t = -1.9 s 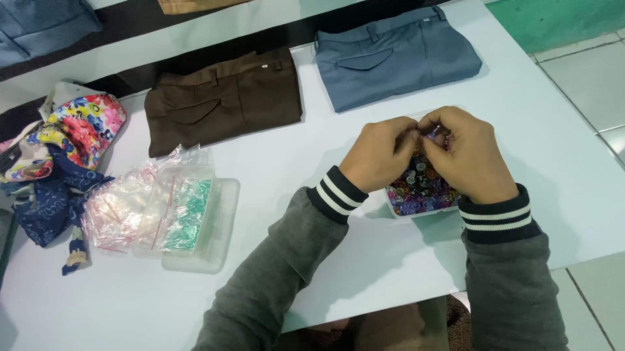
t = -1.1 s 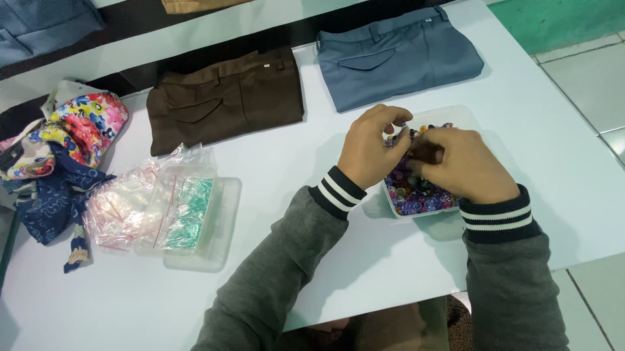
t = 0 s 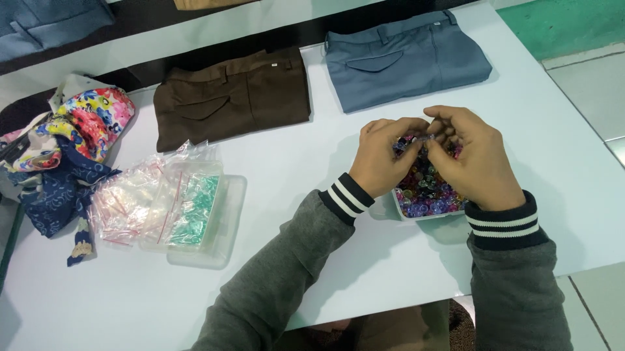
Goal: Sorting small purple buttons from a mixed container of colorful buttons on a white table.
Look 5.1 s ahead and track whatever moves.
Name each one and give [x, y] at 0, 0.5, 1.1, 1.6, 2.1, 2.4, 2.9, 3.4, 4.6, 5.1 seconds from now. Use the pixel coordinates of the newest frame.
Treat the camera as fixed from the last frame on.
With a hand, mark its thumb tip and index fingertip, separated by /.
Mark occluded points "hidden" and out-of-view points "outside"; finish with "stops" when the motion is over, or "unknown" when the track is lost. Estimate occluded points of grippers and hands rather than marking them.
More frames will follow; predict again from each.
small purple button: hidden [361, 149] [306, 172] [302, 169] [295, 168] [291, 167] [294, 168] hidden [292, 171] [292, 171]
small purple button: [428, 138] [406, 140] [308, 176] [307, 167] [302, 163] [303, 166] [299, 167] hidden [300, 171] [300, 171]
left hand: [419, 143]/[428, 128] [359, 156]/[363, 140] [302, 177]/[305, 172] [299, 178]/[301, 169] [294, 173]/[296, 167] [292, 175]/[288, 166] [292, 176]/[293, 168] [314, 174]/[310, 153] [433, 184]/[440, 173] [415, 172]/[425, 165]
right hand: [432, 143]/[424, 112] [405, 144]/[403, 123] [307, 190]/[304, 179] [305, 171]/[302, 167] [301, 167]/[299, 162] [298, 169]/[299, 160] [300, 174]/[297, 166] [317, 180]/[311, 172] [481, 156]/[462, 139] [482, 156]/[464, 137]

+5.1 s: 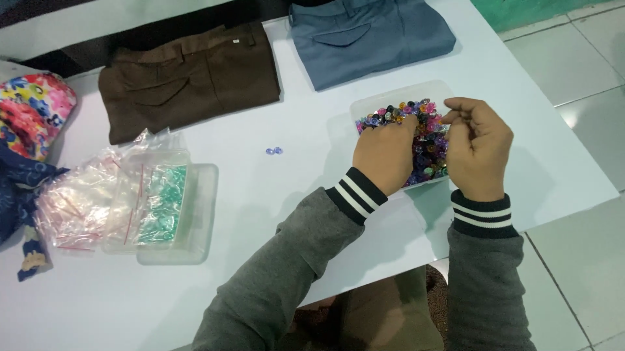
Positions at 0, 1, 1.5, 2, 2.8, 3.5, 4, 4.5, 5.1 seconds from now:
left hand: [396, 145]/[406, 138] [368, 118]/[385, 100] [380, 133]/[388, 138] [375, 140]/[379, 147] [380, 139]/[386, 131] [374, 131]/[373, 121] [386, 140]/[391, 138] [391, 138]/[392, 138] [410, 121]/[418, 119]
right hand: [463, 124]/[445, 106] [420, 150]/[407, 133] [417, 154]/[408, 129] [415, 160]/[408, 134] [415, 155]/[400, 141] [441, 139]/[417, 120] [433, 144]/[418, 132] [412, 159]/[411, 137] [429, 132]/[419, 118]

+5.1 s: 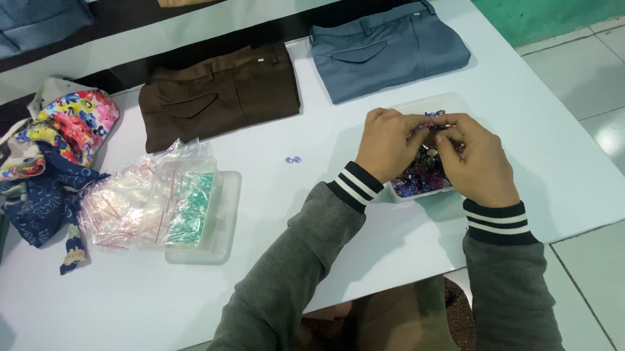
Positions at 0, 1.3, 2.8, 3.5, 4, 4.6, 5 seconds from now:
small purple button: hidden hidden hidden [299, 178] [294, 176] [289, 173] [289, 171]
small purple button: hidden hidden hidden [315, 175] [310, 174] [294, 169] [295, 166]
left hand: [424, 128]/[432, 126] [413, 143]/[410, 160] [378, 168]/[378, 168] [299, 183]/[300, 176] [295, 182]/[291, 173] [291, 179]/[288, 171] [291, 180]/[284, 164]
right hand: [443, 138]/[433, 124] [440, 137]/[435, 128] [439, 132]/[440, 149] [312, 183]/[310, 176] [305, 178]/[307, 169] [298, 172]/[295, 166] [291, 170]/[294, 159]

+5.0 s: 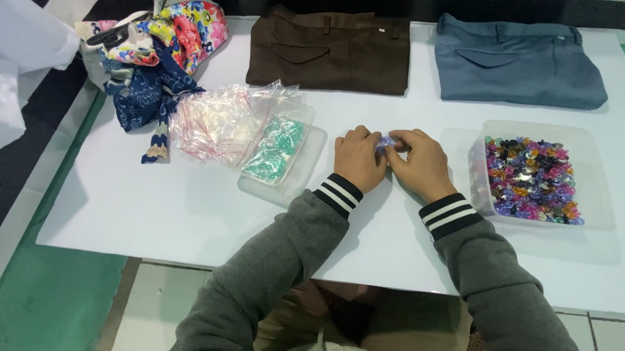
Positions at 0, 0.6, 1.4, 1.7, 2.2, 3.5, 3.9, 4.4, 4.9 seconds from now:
left hand: [380, 156]/[377, 138] [386, 161]/[386, 137] [381, 148]/[384, 136] [366, 134]/[373, 125] [360, 131]/[366, 126] [513, 199]/[510, 183] [505, 190]/[526, 160] [497, 174]/[504, 176] [507, 177]/[514, 173]
right hand: [386, 146]/[391, 137] [396, 151]/[396, 143] [404, 162]/[400, 158] [399, 160]/[396, 154] [399, 161]/[396, 154] [541, 198]/[514, 192] [562, 197]/[548, 163] [526, 199]/[522, 179] [550, 178]/[542, 167]

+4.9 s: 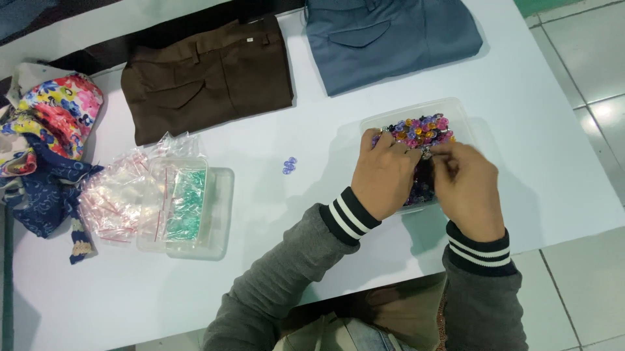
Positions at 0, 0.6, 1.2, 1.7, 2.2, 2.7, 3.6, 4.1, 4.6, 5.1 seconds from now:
left hand: [407, 167]/[412, 161] [404, 157]/[407, 144] [397, 201]/[390, 177] [382, 152]/[389, 146] [392, 161]/[398, 156] [419, 163]/[421, 140] [399, 156]/[404, 152] [417, 160]/[424, 144] [413, 159]/[414, 149] [390, 148]/[392, 135]
right hand: [440, 161]/[433, 150] [422, 161]/[419, 150] [431, 167]/[417, 148] [423, 178]/[419, 155] [433, 157]/[426, 151] [436, 161]/[448, 126] [426, 159]/[420, 151] [432, 162]/[419, 156] [420, 172]/[403, 154] [380, 188]/[385, 161]

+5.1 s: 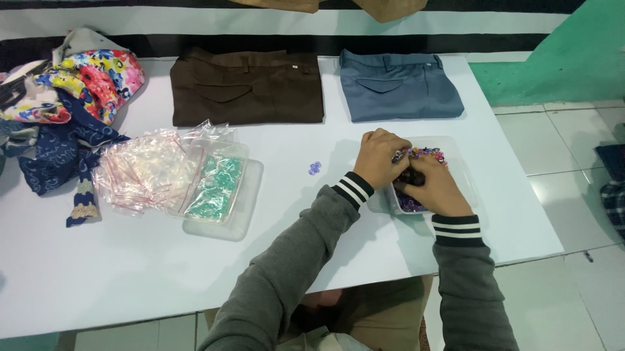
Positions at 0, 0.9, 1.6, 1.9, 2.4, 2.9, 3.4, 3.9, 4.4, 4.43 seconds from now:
small purple button: hidden hidden [428, 161] [384, 171] [311, 177] [313, 176] [328, 170] [341, 181] hidden hidden
small purple button: hidden hidden [391, 170] [365, 187] [308, 180] [310, 179] [329, 170] hidden hidden hidden
left hand: [407, 156]/[409, 147] [408, 160]/[411, 154] [389, 177]/[391, 173] [362, 193]/[363, 187] [306, 183]/[305, 180] [310, 183]/[308, 177] [332, 173]/[334, 168] [413, 186]/[416, 180] [400, 175]/[398, 176] [398, 173]/[397, 174]
right hand: [396, 186]/[400, 167] [422, 176]/[420, 171] [430, 164]/[431, 160] [390, 174]/[392, 168] [315, 179]/[315, 175] [314, 179]/[314, 174] [328, 188]/[323, 174] [363, 186]/[364, 179] [388, 225]/[389, 221] [387, 228]/[387, 223]

